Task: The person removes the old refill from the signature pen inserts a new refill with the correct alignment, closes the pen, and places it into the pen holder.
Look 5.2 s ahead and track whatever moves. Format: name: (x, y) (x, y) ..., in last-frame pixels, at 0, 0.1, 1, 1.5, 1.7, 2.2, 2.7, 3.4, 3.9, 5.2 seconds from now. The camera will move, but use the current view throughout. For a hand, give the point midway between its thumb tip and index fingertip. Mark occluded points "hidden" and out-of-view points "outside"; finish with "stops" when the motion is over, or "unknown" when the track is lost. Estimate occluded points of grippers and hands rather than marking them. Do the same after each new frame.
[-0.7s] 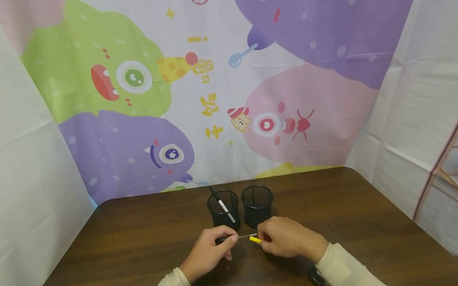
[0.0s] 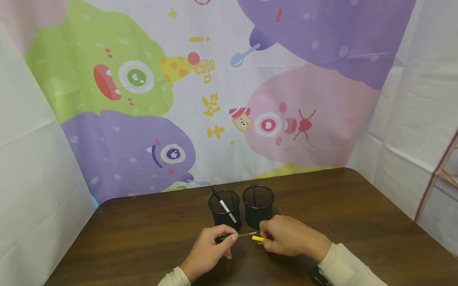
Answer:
yellow pen barrel: (260, 239) (261, 239) (263, 236) (262, 232) (262, 232) (262, 230) (263, 229) (262, 229) stops

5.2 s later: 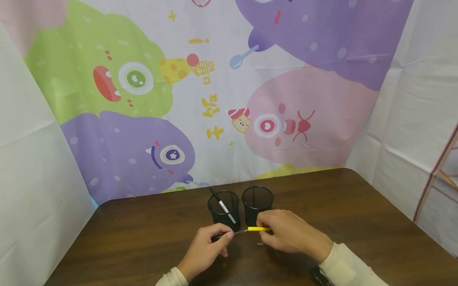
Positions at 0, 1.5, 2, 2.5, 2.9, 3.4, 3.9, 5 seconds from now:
yellow pen barrel: (258, 229) (254, 231) (253, 231) (253, 230) (251, 230) (250, 230) stops
right hand: (258, 228) (251, 230) (252, 229) (253, 227) (250, 228) (249, 229) stops

